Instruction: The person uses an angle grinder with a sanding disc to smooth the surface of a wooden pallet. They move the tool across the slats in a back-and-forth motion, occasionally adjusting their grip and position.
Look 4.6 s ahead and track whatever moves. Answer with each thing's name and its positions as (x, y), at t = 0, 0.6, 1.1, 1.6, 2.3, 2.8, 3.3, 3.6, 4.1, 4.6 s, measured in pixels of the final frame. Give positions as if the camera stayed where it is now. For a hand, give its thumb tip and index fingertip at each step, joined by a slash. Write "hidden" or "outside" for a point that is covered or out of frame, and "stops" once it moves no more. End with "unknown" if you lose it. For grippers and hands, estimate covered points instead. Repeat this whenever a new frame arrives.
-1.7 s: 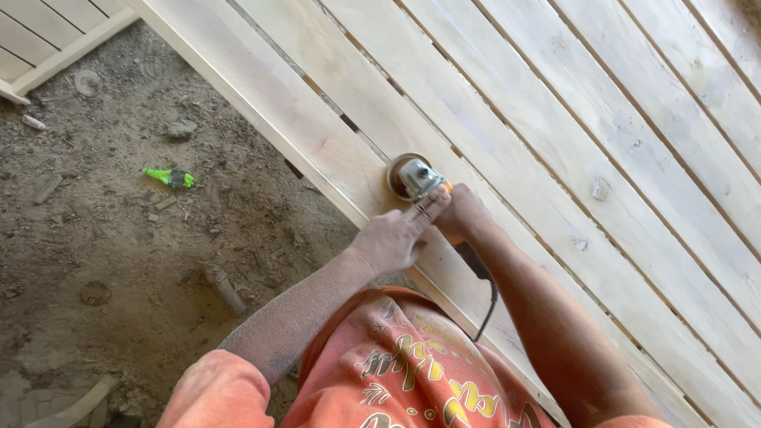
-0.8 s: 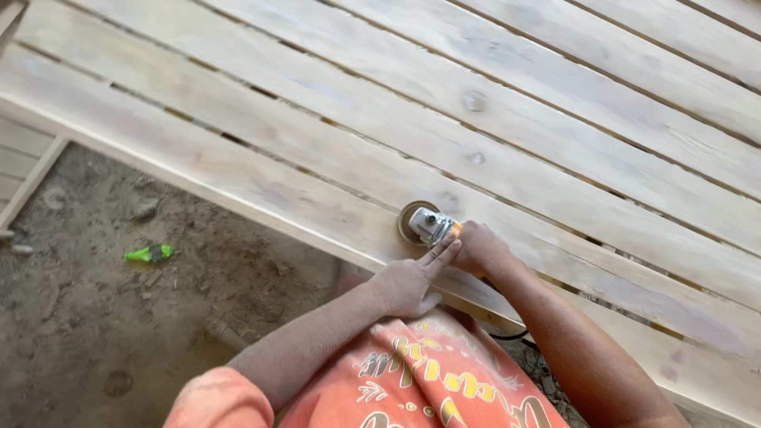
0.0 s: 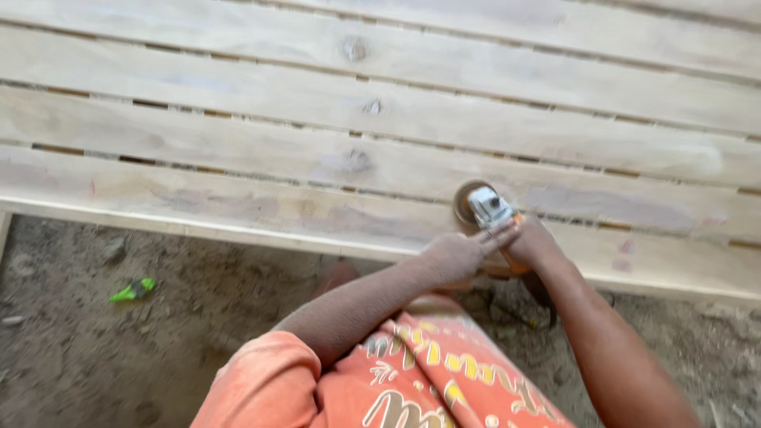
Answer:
orange angle grinder with sanding disc: (501, 222) (354, 203) (333, 195) (467, 226) (615, 232) (609, 238) (435, 220) (530, 239) (689, 241) (717, 255)
black power cord: (523, 319) (404, 295) (372, 276) (470, 320) (633, 306) (587, 332) (577, 327) (570, 324) (712, 321) (699, 344)
left hand: (481, 277)/(518, 225) (336, 265)/(350, 210) (314, 260)/(331, 199) (439, 275)/(481, 235) (595, 291)/(649, 247) (609, 287)/(643, 243) (441, 287)/(449, 224) (514, 305)/(549, 250) (673, 300)/(733, 253) (704, 299)/(760, 263)
right hand: (495, 237)/(498, 231) (358, 224)/(369, 227) (338, 217)/(351, 220) (464, 243)/(468, 244) (606, 252)/(609, 250) (599, 247)/(597, 254) (436, 236)/(445, 233) (518, 255)/(522, 255) (674, 259)/(673, 256) (699, 262)/(691, 265)

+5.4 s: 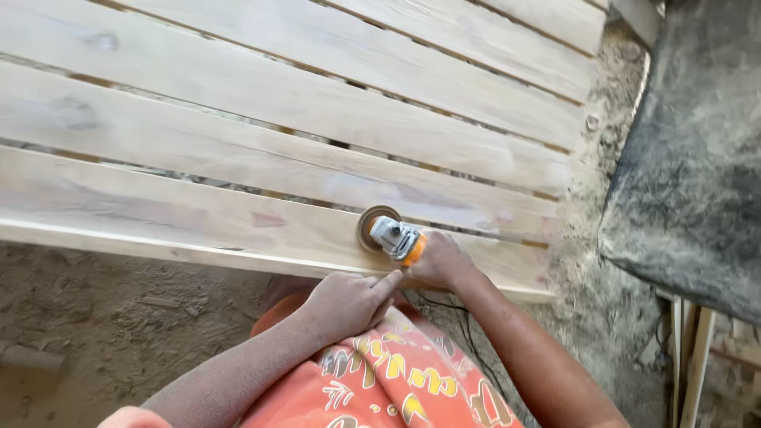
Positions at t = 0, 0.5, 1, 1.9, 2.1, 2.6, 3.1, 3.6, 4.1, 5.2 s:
orange angle grinder with sanding disc: (408, 245) (552, 266) (583, 265) (533, 255) (517, 259) (437, 262) (470, 270) (482, 274) (434, 275) (467, 275)
black power cord: (446, 304) (577, 328) (586, 333) (528, 337) (505, 361) (468, 353) (525, 351) (528, 356) (478, 345) (493, 346)
left hand: (384, 304)/(389, 276) (425, 256)/(426, 232) (439, 245)/(436, 220) (372, 214)/(361, 201) (307, 207)/(295, 192) (243, 203)/(227, 192) (285, 216)/(263, 208) (299, 223)/(282, 214) (273, 214)/(257, 204) (273, 207)/(260, 194)
right hand: (400, 270)/(408, 242) (549, 288)/(555, 275) (572, 281)/(581, 273) (520, 274)/(530, 259) (503, 280)/(512, 263) (432, 283)/(432, 262) (473, 302)/(476, 281) (480, 298)/(481, 285) (425, 298)/(430, 281) (464, 302)/(470, 288)

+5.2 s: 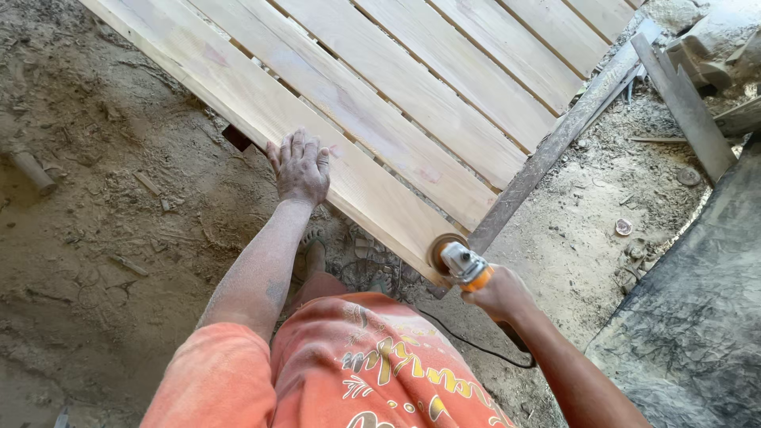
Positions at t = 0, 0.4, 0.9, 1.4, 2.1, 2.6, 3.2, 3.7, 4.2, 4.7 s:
orange angle grinder with sanding disc: (474, 275) (406, 235) (308, 156) (408, 234) (376, 182) (473, 276) (440, 189) (382, 171) (489, 298) (475, 258)
black power cord: (478, 347) (418, 318) (375, 265) (358, 318) (376, 310) (445, 376) (404, 310) (339, 302) (444, 380) (373, 357)
left hand: (326, 148)/(316, 136) (295, 187)/(299, 190) (375, 281)/(385, 266) (263, 291)/(258, 286) (298, 312)/(289, 316) (357, 358)/(355, 347) (319, 345)/(316, 341) (245, 315)/(239, 317) (354, 360)/(334, 360) (176, 391)/(195, 395)
right hand: (464, 297)/(473, 288) (393, 256)/(409, 245) (292, 169)/(308, 159) (387, 253)/(398, 241) (367, 209)/(386, 199) (462, 294)/(472, 282) (425, 208)/(439, 199) (371, 186)/(385, 171) (475, 317)/(483, 306) (466, 279)/(479, 268)

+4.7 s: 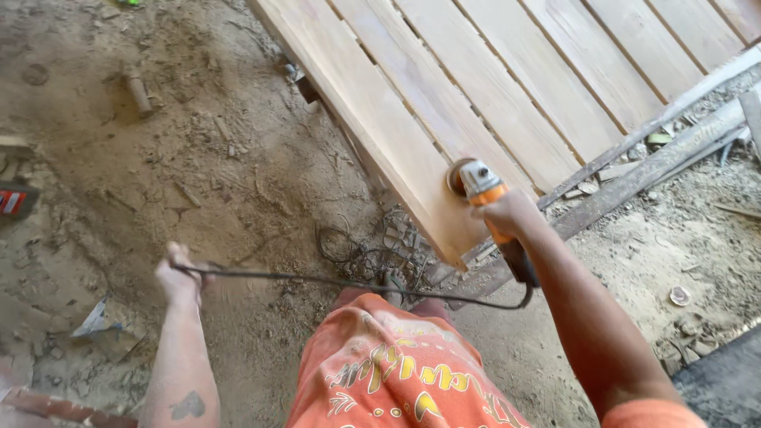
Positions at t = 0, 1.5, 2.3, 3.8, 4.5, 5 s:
orange angle grinder with sanding disc: (489, 196) (342, 56) (335, 52) outside (397, 135) (347, 34)
black power cord: (363, 285) (189, 169) (98, 100) (110, 56) (224, 107) (187, 97)
left hand: (169, 241)/(185, 254) (33, 135)/outside outside outside (137, 12)/(129, 9) outside
right hand: (475, 214)/(492, 212) (324, 70)/(345, 71) (316, 66)/(336, 71) outside (381, 154)/(396, 155) (333, 49)/(357, 51)

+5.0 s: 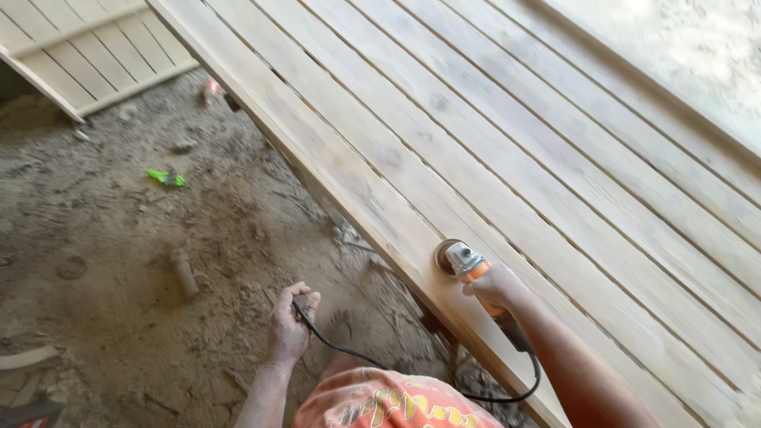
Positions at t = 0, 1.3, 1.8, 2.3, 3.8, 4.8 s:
orange angle grinder with sanding disc: (476, 273) (581, 384) (547, 355) (428, 249) (494, 299) (369, 177)
black power cord: (375, 363) (457, 357) (470, 384) (350, 324) (348, 281) (339, 263)
left hand: (317, 291)/(305, 283) (394, 271)/(384, 267) (380, 295)/(369, 289) (279, 277)/(271, 275) (314, 225)/(306, 221) (270, 225)/(265, 222)
right hand: (469, 288)/(482, 283) (570, 404)/(581, 403) (539, 375)/(556, 376) (416, 266)/(435, 263) (478, 314)/(493, 315) (358, 196)/(375, 196)

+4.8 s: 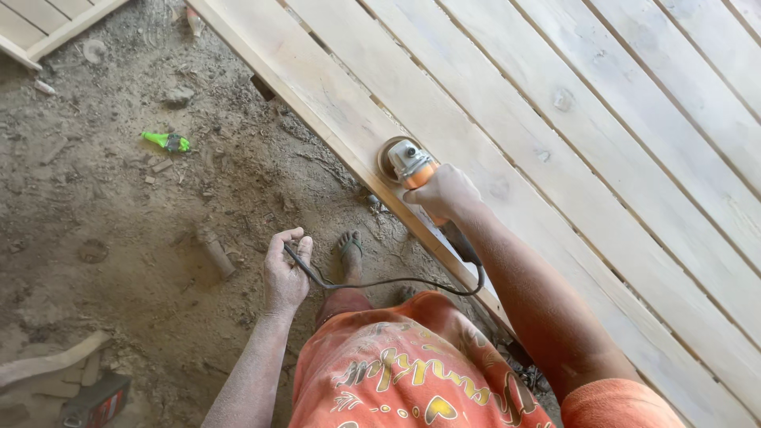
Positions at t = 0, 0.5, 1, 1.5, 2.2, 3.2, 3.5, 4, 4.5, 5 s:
orange angle grinder with sanding disc: (420, 176) (487, 284) (499, 265) (471, 172) (543, 265) (467, 172) (486, 226) (458, 184) (490, 206) (448, 180)
black power cord: (386, 281) (356, 292) (421, 321) (371, 303) (381, 294) (352, 305) (360, 300) (358, 307) (373, 320) (368, 336)
left hand: (308, 239)/(300, 232) (332, 243)/(325, 236) (349, 254)/(341, 247) (340, 258)/(332, 255) (362, 249)/(355, 245) (320, 258)/(312, 255) (336, 251)/(330, 247) (345, 265)/(337, 260) (354, 297)/(346, 296) (303, 304)/(297, 304)
right hand: (407, 202)/(425, 197) (473, 303)/(493, 304) (487, 285)/(502, 284) (461, 198)/(477, 186) (530, 284)/(540, 277) (457, 194)/(458, 180) (476, 244)/(489, 235) (448, 203)/(456, 192) (484, 236)/(491, 227) (442, 204)/(449, 193)

